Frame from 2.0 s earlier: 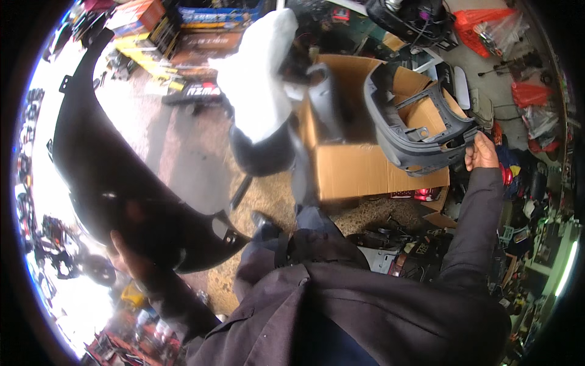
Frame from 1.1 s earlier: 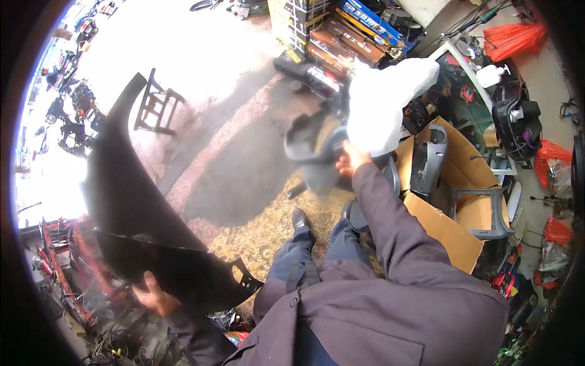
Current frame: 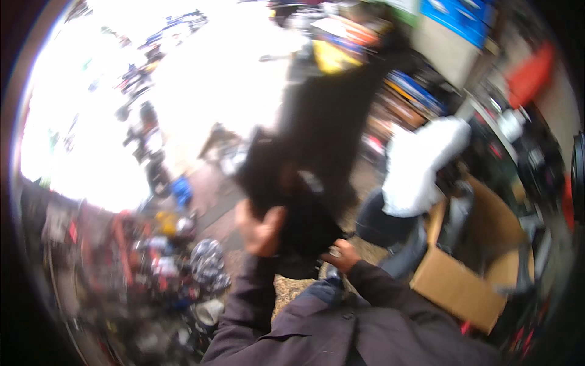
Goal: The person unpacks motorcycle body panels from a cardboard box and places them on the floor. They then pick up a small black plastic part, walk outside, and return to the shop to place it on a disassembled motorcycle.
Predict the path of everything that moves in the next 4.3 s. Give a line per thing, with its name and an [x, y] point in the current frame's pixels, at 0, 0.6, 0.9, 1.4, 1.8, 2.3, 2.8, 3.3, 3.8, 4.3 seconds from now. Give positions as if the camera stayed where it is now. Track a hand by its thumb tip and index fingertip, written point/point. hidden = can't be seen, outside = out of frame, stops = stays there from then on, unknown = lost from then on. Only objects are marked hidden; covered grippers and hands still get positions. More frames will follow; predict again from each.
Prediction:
glossy black side panel: [306, 174] [299, 209] [318, 213] [354, 222] [379, 218] [385, 165] [405, 148] [428, 121] [437, 135] [444, 147]
long gray side trim panel: hidden [376, 192] [394, 187] [412, 183] [415, 151] [416, 151] [410, 149] [423, 167] stops
left hand: [280, 208]/[263, 194] [273, 203]/[269, 199] [292, 213]/[285, 211] [325, 225]/[315, 224] [352, 229]/[340, 226] [382, 197]/[365, 190] [402, 179]/[389, 169] [427, 154]/[418, 145] [426, 157]/[423, 145] [467, 203]/[461, 198]
right hand: [321, 259]/[326, 244] [373, 227]/[384, 228] [392, 219]/[403, 220] [422, 199]/[430, 194] [426, 172]/[433, 166] [428, 179]/[437, 177] [425, 184]/[431, 177] [418, 262]/[423, 260] [416, 286]/[421, 287] [432, 275]/[436, 274]

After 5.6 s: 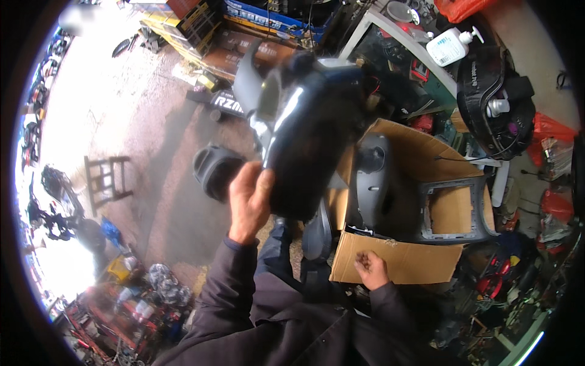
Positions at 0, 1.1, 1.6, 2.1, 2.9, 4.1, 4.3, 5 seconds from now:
glossy black side panel: [306, 133] [326, 232] [334, 213] [312, 133] [320, 101] [229, 96] stops
large gray panel with open frame: [402, 199] [402, 199] [402, 199] [402, 199] [402, 199] [428, 215] [430, 215] [470, 233]
left hand: [269, 171]/[271, 169] [316, 258]/[301, 239] [316, 261]/[294, 242] [299, 198]/[285, 191] [304, 129]/[298, 113] [377, 164]/[365, 162] [387, 162]/[376, 162] [435, 136]/[421, 130]
right hand: [355, 264]/[358, 257] [324, 270]/[323, 245] [327, 273]/[323, 250] [336, 257]/[344, 241] [346, 280]/[351, 278] [482, 235]/[483, 239] [484, 235]/[484, 234] [528, 261]/[526, 260]

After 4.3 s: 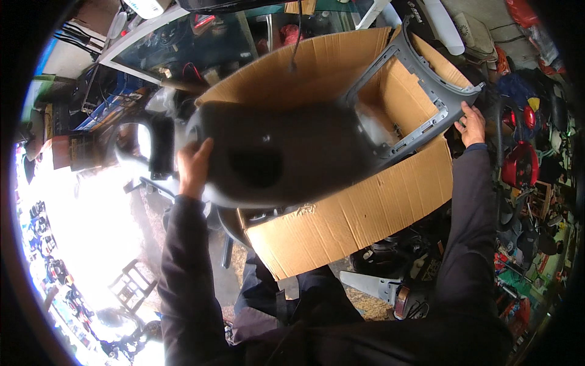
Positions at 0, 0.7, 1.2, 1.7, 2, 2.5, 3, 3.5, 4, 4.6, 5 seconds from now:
large gray panel with open frame: [315, 148] [247, 219] [220, 335] outside outside outside outside [220, 357] [230, 351] [234, 350] [233, 345]
left hand: [209, 140]/[207, 147] [74, 168]/[85, 161] [102, 339]/[105, 326] outside outside outside outside outside [254, 365]/outside [250, 360]/[256, 360] [212, 349]/[213, 348]
right hand: [463, 102]/[465, 101] [558, 105]/[552, 104] [555, 179]/[561, 154] [153, 302]/[153, 291] [157, 308]/[155, 294] [188, 298]/[188, 287] [198, 334]/[196, 326] [202, 331]/[201, 323] [215, 325]/[215, 316] [215, 338]/[215, 329] [241, 330]/[242, 322]

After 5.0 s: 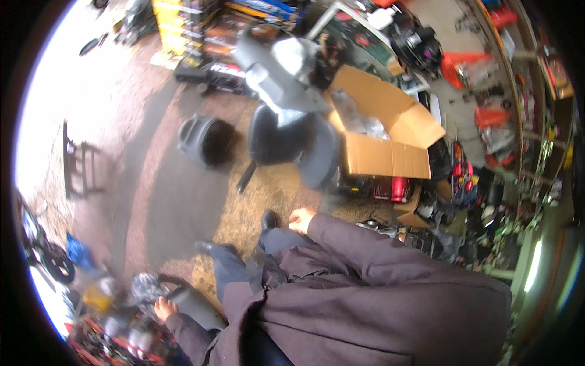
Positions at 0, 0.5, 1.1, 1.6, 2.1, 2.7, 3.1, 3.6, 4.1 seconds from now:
black panel in clear plastic bag: [358, 117] [358, 117] [358, 117] [373, 118] [392, 100] [389, 82] [321, 75] [354, 86] [367, 89]
left hand: [158, 297]/[155, 299] [221, 195]/[216, 193] [250, 174]/[244, 175] [276, 190]/[267, 191] [371, 126]/[358, 115] [367, 81]/[352, 78] [319, 82]/[298, 81] [319, 79]/[295, 75] [376, 74]/[361, 67]
right hand: [290, 226]/[290, 219] [353, 204]/[352, 202] [373, 144]/[375, 140] [360, 135]/[358, 136] [430, 94]/[428, 95] [430, 76]/[425, 70] [388, 118]/[388, 100] [383, 130]/[384, 121] [408, 128]/[407, 120]

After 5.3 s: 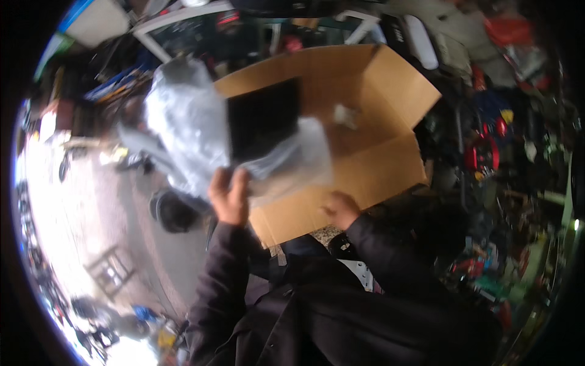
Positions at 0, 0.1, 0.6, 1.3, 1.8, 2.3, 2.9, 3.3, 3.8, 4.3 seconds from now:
black panel in clear plastic bag: [229, 133] [239, 136] [248, 142] stops
left hand: [246, 169]/[245, 171] [242, 170]/[244, 175] [254, 168]/[250, 169] [230, 201]/[225, 194] [218, 228]/[216, 227] [274, 249]/[271, 246] [387, 309]/[388, 302] [388, 298]/[387, 289] [366, 286]/[358, 279] [376, 297]/[373, 294]
right hand: [324, 211]/[327, 200] [319, 223]/[323, 214] [334, 229]/[338, 221] [324, 243]/[329, 235] [305, 291]/[312, 281] [336, 326]/[340, 319] [379, 355]/[381, 352] [425, 336]/[429, 333] [486, 292]/[490, 289] [498, 260]/[503, 256]

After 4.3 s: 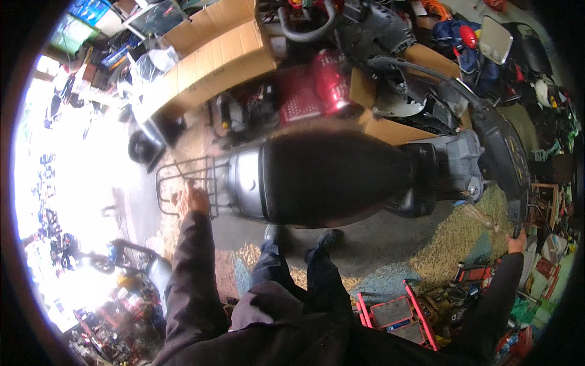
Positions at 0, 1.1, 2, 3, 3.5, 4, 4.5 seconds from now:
partly disassembled black scooter: [338, 178] [349, 174] [408, 185] [418, 184] [433, 173] stops
left hand: [197, 190]/[194, 183] [191, 176]/[187, 175] [197, 182]/[192, 179] [411, 219]/[405, 217] [433, 261]/[426, 261] [470, 217]/[464, 220] [491, 150]/[485, 153]
right hand: [511, 234]/[520, 227] [491, 246]/[493, 247] [486, 270]/[499, 264] [504, 264]/[507, 259] [520, 226]/[520, 221] [525, 196]/[523, 191] [522, 146]/[519, 142]

